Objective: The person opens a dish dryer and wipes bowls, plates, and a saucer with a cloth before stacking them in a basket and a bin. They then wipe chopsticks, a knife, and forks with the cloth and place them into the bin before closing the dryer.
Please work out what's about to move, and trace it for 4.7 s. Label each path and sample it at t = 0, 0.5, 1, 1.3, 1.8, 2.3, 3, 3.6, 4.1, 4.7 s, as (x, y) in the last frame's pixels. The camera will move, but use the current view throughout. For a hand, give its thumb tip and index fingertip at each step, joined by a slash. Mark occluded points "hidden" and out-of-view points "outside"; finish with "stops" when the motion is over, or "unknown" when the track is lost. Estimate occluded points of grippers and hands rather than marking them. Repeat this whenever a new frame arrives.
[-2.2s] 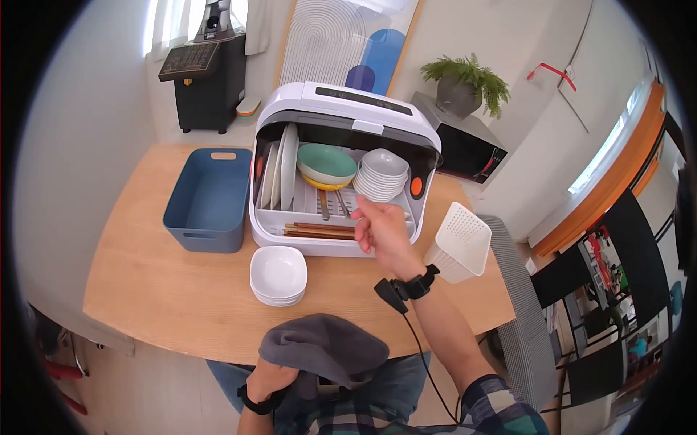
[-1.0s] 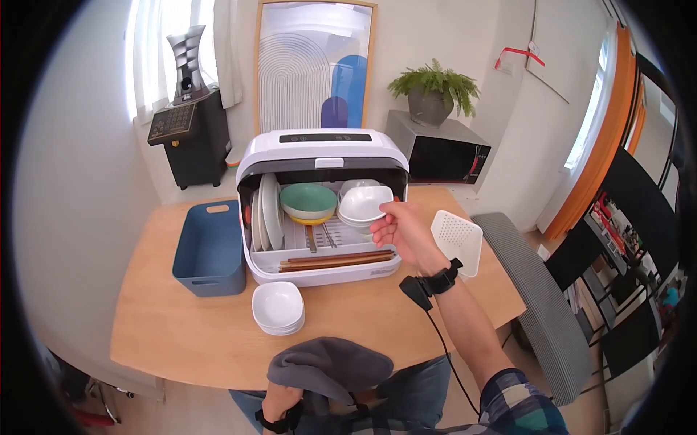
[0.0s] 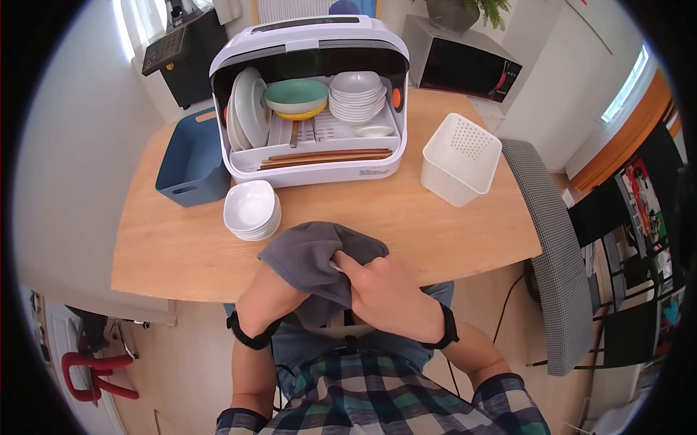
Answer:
gray cloth: (318, 259) (304, 268) (302, 267) (302, 265) (302, 267) (303, 269) (308, 259) (293, 288) (284, 287) (287, 284)
small white square bowl: (337, 265) (336, 253) (336, 257) (334, 250) (334, 251) (330, 250) (335, 239) (316, 235) (252, 201) (248, 204)
left hand: (326, 270)/(331, 247) (317, 267)/(318, 240) (319, 266)/(320, 243) (311, 263)/(309, 241) (312, 262)/(310, 241) (310, 261)/(307, 241) (313, 249)/(309, 235) (278, 272)/(278, 259) (272, 284)/(277, 275) (270, 283)/(278, 276)
right hand: (361, 276)/(339, 251) (355, 271)/(339, 242) (355, 271)/(346, 251) (355, 267)/(347, 247) (354, 264)/(349, 246) (356, 261)/(354, 248) (352, 258)/(349, 240) (341, 236)/(334, 233) (267, 201)/(270, 183) (354, 85)/(351, 107)

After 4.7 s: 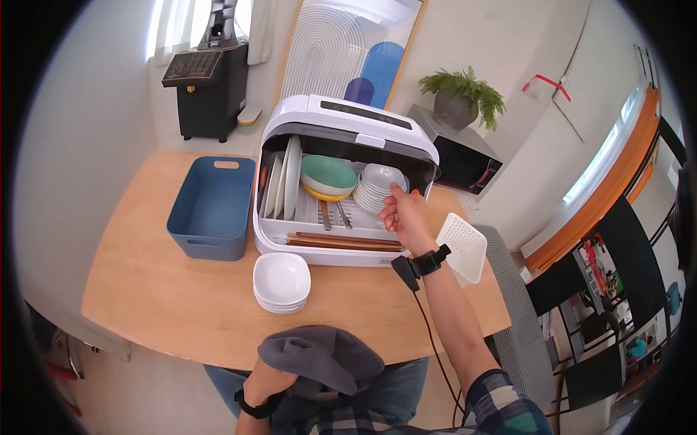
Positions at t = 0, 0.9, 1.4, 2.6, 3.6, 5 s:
gray cloth: (321, 357) (319, 358) (358, 335) (358, 335) (364, 340) (369, 341)
small white square bowl: (383, 178) (388, 239) (370, 335) (373, 321) (389, 330) (375, 313)
left hand: (304, 355)/(311, 350) (283, 353)/(290, 343) (365, 341)/(368, 320) (366, 324)/(358, 308) (369, 333)/(374, 317) (359, 327)/(358, 316)
right hand: (392, 183)/(384, 202) (417, 246)/(405, 245) (393, 345)/(379, 329) (394, 333)/(392, 310) (409, 335)/(406, 318) (404, 330)/(399, 321)

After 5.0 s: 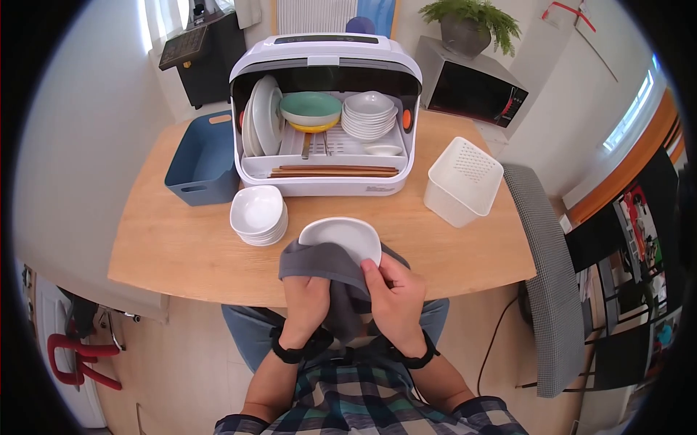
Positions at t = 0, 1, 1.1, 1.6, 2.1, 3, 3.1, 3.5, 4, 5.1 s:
gray cloth: (332, 274) (298, 284) (298, 282) (298, 285) (298, 287) (277, 281) (282, 270) (318, 271) (322, 273) (314, 274)
small white square bowl: (341, 241) (257, 208) stops
small white square bowl: (368, 104) (368, 104) (368, 104) (368, 104) (369, 103) (334, 259) (332, 277) (342, 270) (347, 277) (347, 263)
left hand: (320, 257)/(321, 244) (286, 284)/(291, 274) (286, 284)/(292, 274) (286, 285)/(292, 275) (284, 285)/(289, 275) (251, 275)/(262, 268) (254, 274)/(265, 266) (322, 282)/(334, 252) (326, 277)/(337, 251) (318, 271)/(321, 252)
right hand: (365, 262)/(362, 251) (269, 211)/(281, 186) (270, 209)/(283, 186) (376, 106)/(371, 123) (379, 107)/(376, 116) (358, 251)/(348, 253) (353, 266)/(346, 268) (358, 283)/(347, 270) (361, 280)/(347, 264) (359, 273)/(359, 258)

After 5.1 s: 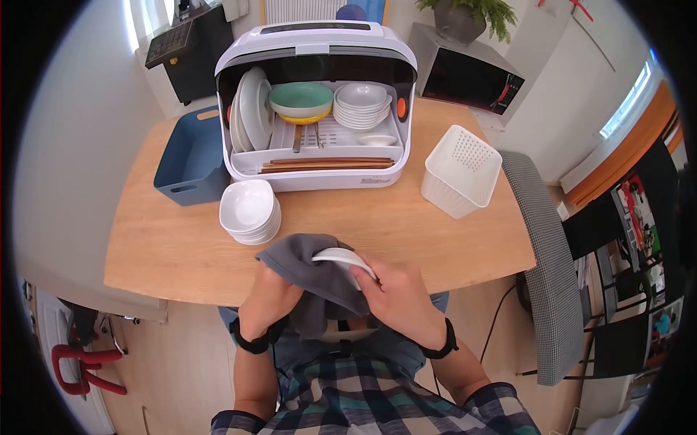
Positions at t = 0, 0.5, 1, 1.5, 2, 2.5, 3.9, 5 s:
gray cloth: (310, 274) (308, 267) (309, 266) (314, 271) (328, 278) (300, 300) (288, 296) (280, 270)
small white square bowl: (344, 261) (344, 262) (344, 256) (349, 258) (352, 246) (318, 232) (245, 203) (245, 203)
small white square bowl: (362, 96) (362, 96) (362, 96) (362, 96) (362, 96) (362, 96) (361, 95) (333, 280)
left hand: (314, 270)/(317, 250) (327, 265)/(320, 239) (323, 259)/(318, 238) (330, 263)/(325, 243) (322, 261)/(324, 242) (275, 280)/(279, 272) (280, 295)/(282, 286) (273, 279)/(277, 257)
right hand: (356, 272)/(356, 256) (356, 269)/(350, 253) (359, 267)/(356, 247) (361, 269)/(356, 246) (367, 258)/(364, 239) (348, 233)/(337, 220) (374, 97)/(373, 110) (361, 277)/(342, 258)

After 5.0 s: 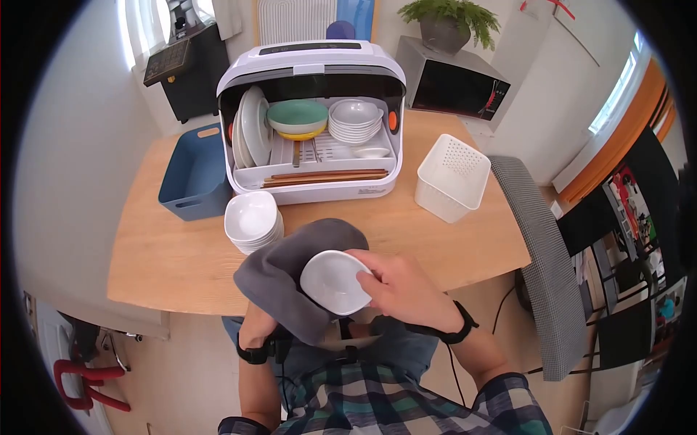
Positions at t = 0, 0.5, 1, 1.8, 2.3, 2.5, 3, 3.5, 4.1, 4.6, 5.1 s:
gray cloth: (285, 277) (309, 288) (313, 285) (310, 276) (309, 274) (311, 271) (311, 269) (325, 274) (326, 273) (323, 280) (312, 298)
small white square bowl: (338, 282) (339, 274) (341, 269) (343, 261) (348, 264) (347, 263) (346, 261) (350, 251) (350, 248) (348, 254) (322, 232)
left hand: (279, 286)/(282, 266) (313, 286)/(318, 266) (319, 285)/(323, 263) (320, 266)/(323, 251) (321, 271)/(322, 252) (326, 266)/(328, 251) (322, 266)/(322, 248) (321, 259)/(320, 244) (325, 254)/(322, 241) (318, 263)/(320, 249) (286, 289)/(293, 278)
right hand: (363, 278)/(345, 262) (362, 284)/(341, 265) (352, 285)/(333, 266) (358, 279)/(348, 252) (361, 273)/(354, 255) (361, 275)/(353, 255) (358, 273)/(355, 264) (366, 266)/(358, 260) (368, 261)/(365, 251) (370, 263)/(367, 250) (344, 235)/(337, 227)

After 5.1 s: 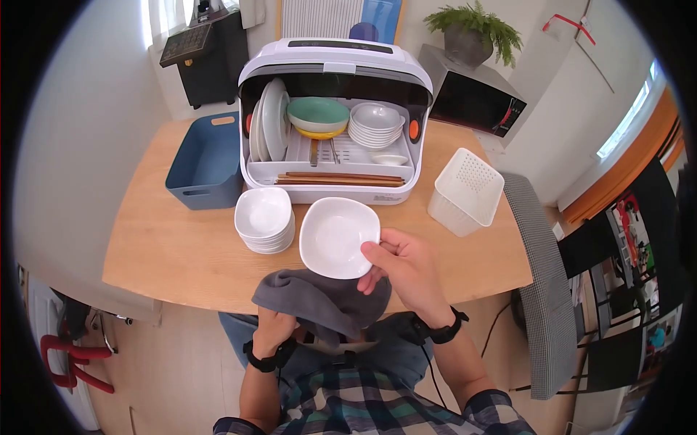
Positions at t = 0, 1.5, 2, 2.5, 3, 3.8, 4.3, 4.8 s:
gray cloth: (320, 302) (317, 298) (313, 290) (336, 280) (329, 287) (330, 285) (326, 286) (335, 276)
small white square bowl: (340, 237) (262, 210) stops
small white square bowl: (376, 116) (375, 113) (366, 233) (370, 256) (374, 278) (372, 276) (366, 282) (366, 274)
left hand: (294, 291)/(302, 280) (301, 301)/(310, 293) (277, 280)/(288, 279) (342, 290)/(346, 260) (337, 288)/(342, 263) (347, 281)/(347, 260) (339, 286)/(343, 266) (350, 274)/(350, 250)
right hand: (364, 243)/(355, 233) (389, 118)/(387, 130) (395, 229)/(378, 225) (382, 293)/(365, 278) (386, 289)/(375, 272) (384, 283)/(377, 272) (377, 291)/(376, 275) (376, 276)/(371, 263)

